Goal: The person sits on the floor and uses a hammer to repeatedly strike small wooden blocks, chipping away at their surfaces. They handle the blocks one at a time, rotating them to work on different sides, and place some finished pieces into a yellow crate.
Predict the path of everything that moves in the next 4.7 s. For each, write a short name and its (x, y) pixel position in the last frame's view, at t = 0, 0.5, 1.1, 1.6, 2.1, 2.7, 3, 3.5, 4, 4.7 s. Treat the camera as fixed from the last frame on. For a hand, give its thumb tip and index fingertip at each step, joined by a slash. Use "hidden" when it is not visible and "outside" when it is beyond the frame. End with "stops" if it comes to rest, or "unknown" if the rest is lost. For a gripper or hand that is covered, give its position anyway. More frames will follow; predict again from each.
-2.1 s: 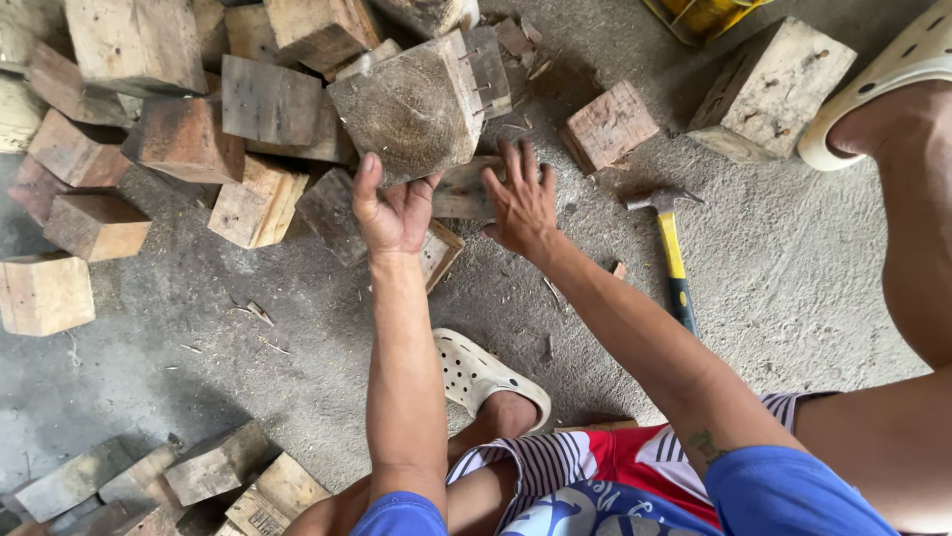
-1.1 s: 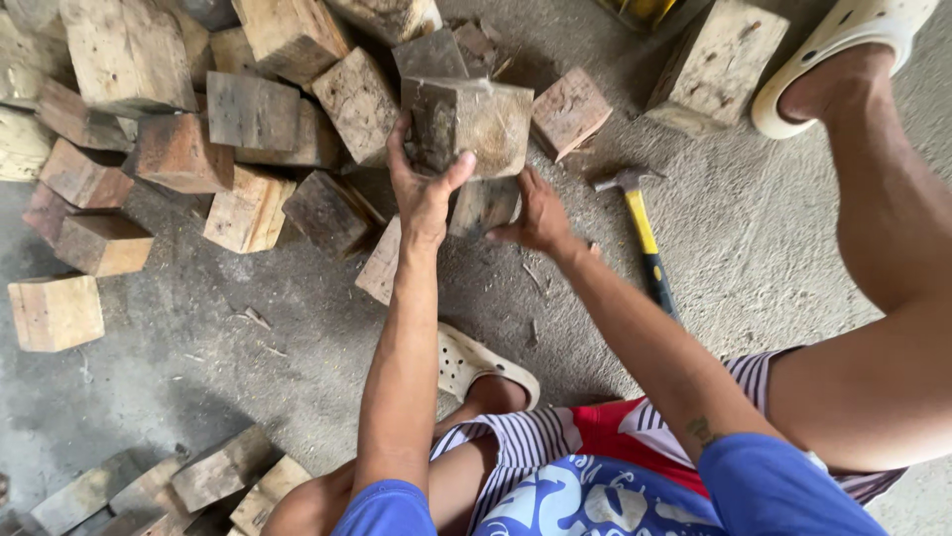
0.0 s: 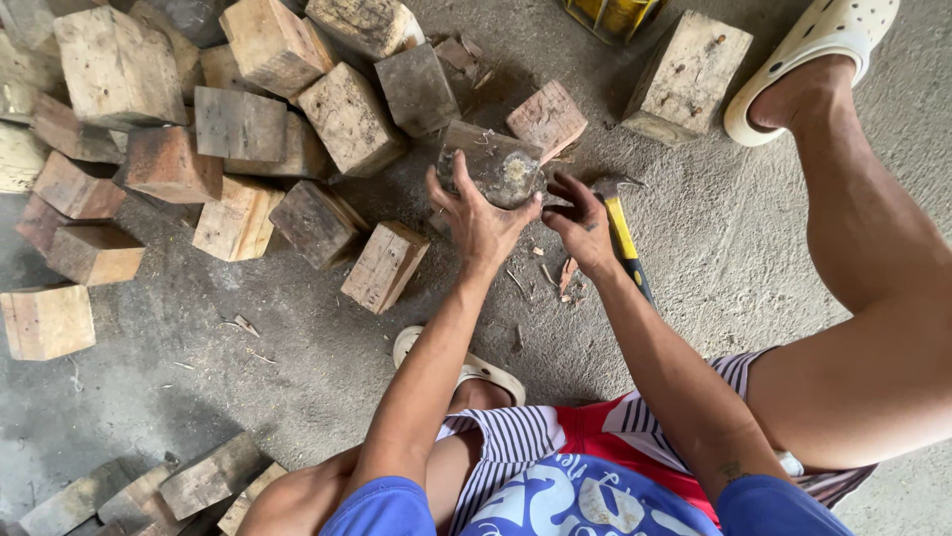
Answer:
weathered wooden block with nails: (491, 165) (499, 163) (463, 180) (445, 201) (510, 171) (511, 155) (513, 154) (515, 148) stops
claw hammer with yellow and black handle: (625, 241) (625, 241) (625, 241) (625, 241) (625, 241) (625, 241) (637, 240) (649, 221) (611, 97) (620, 122)
left hand: (535, 200)/(453, 151) (495, 223)/(441, 135) (376, 163)/(411, 152) (383, 143)/(405, 146) (491, 142)/(474, 130) (508, 183)/(441, 121) (544, 217)/(453, 143) (550, 207)/(467, 137) (553, 209)/(464, 135) (555, 213)/(468, 133)
right hand: (546, 218)/(559, 171) (533, 197)/(555, 148) (460, 293)/(488, 250) (450, 325)/(464, 282) (507, 237)/(566, 185) (618, 236)/(650, 196) (635, 270)/(650, 243) (640, 221)/(647, 215) (620, 114)/(626, 108) (630, 123)/(640, 117)

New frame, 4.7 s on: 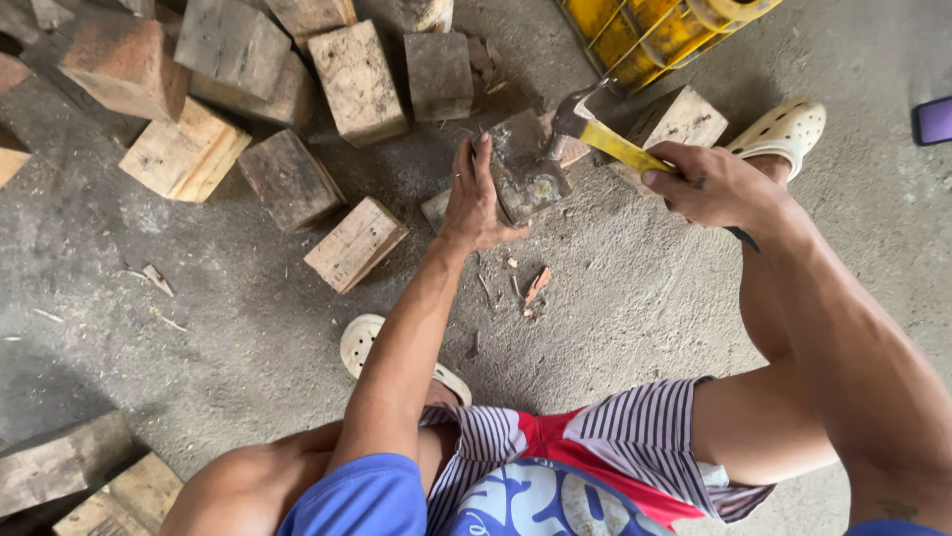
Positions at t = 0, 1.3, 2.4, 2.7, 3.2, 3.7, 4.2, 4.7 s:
weathered wooden block with nails: (524, 167) (518, 163) (524, 159) (522, 163) (519, 159) (516, 159) (533, 181) (540, 138)
claw hammer with yellow and black handle: (654, 167) (763, 245) (659, 218) (824, 345) (850, 298) (595, 247) (621, 286) (618, 286)
left hand: (530, 236)/(483, 136) (526, 234)/(474, 139) (529, 231)/(479, 133) (530, 234)/(479, 136) (528, 227)/(473, 134) (529, 230)/(473, 132) (464, 166)/(543, 119) (533, 196)/(497, 104)
right hand: (648, 172)/(648, 171) (709, 257)/(723, 229) (642, 247)/(642, 237) (615, 250)/(620, 243) (787, 260)/(772, 272) (581, 255)/(584, 260) (592, 295)/(600, 297) (582, 295)/(588, 294)

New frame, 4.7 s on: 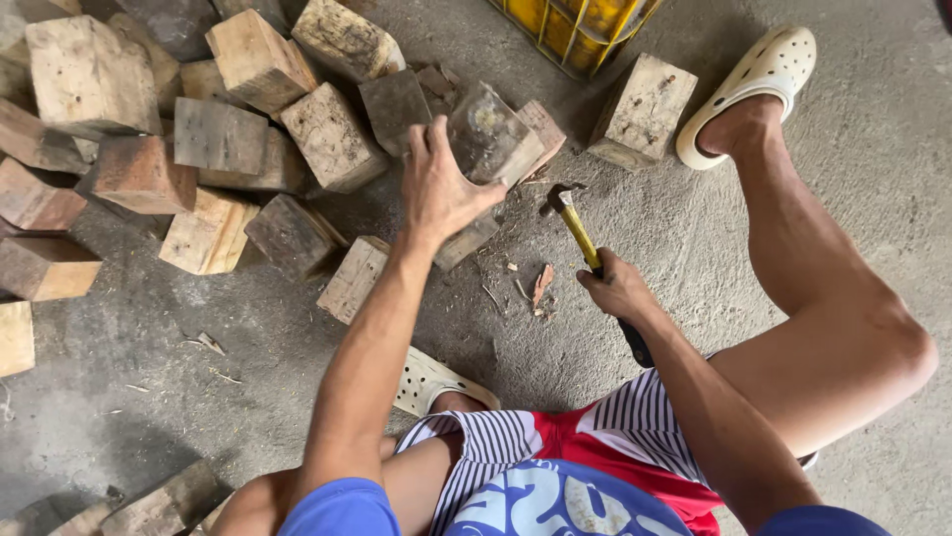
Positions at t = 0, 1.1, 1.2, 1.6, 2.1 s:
weathered wooden block with nails: (491, 138) (496, 146) (502, 157) (505, 163) (490, 172)
claw hammer with yellow and black handle: (593, 262) (593, 261) (593, 260) (594, 255) (625, 236)
left hand: (498, 194)/(441, 120) (496, 210)/(451, 128) (500, 218)/(462, 136) (503, 220)/(463, 144) (510, 216)/(438, 175)
right hand: (580, 277)/(590, 274) (580, 278)/(590, 271) (578, 277)/(589, 269) (579, 269)/(590, 262) (605, 244)/(609, 233)

